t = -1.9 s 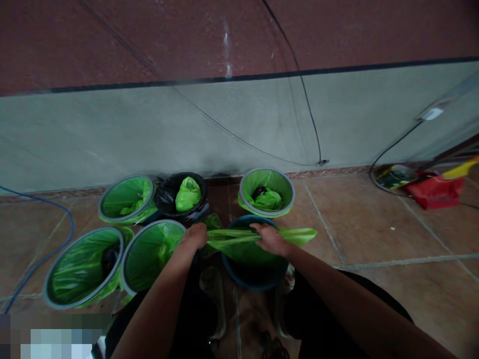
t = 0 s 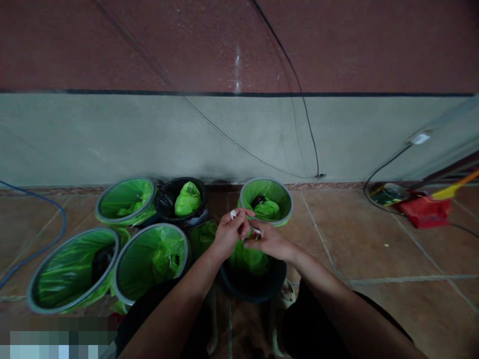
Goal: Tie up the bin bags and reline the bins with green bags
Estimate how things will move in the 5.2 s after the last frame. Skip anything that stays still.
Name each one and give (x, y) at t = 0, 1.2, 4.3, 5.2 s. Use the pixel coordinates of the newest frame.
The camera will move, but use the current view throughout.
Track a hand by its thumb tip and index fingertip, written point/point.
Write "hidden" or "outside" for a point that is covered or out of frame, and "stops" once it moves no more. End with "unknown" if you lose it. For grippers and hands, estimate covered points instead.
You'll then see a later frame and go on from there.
left hand: (247, 211)/(253, 217) (241, 226)/(243, 232) (251, 227)/(248, 237) (253, 233)/(254, 238)
right hand: (244, 244)/(241, 235) (268, 248)/(278, 251) (250, 227)/(259, 240) unknown

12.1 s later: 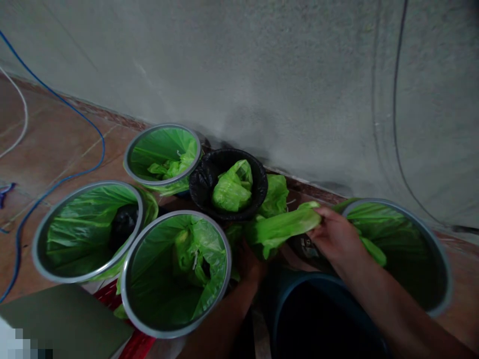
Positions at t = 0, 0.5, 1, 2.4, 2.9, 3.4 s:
left hand: (270, 258)/(241, 238) (246, 247)/(240, 238) (307, 257)/(304, 255) unknown

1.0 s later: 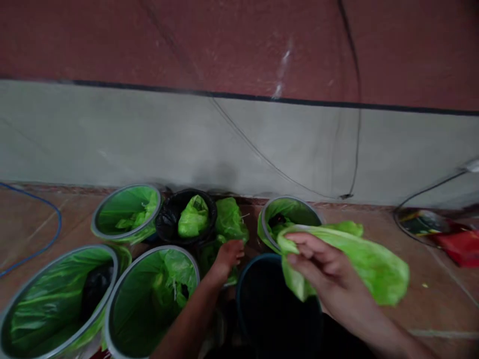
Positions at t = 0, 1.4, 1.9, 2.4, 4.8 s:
empty green bin bag: hidden (315, 347) (297, 299) (293, 288) (289, 296)
left hand: (240, 247)/(243, 248) (272, 300)/(286, 297) (215, 282)/(225, 270) (216, 260)/(218, 254) (221, 292)/(228, 293)

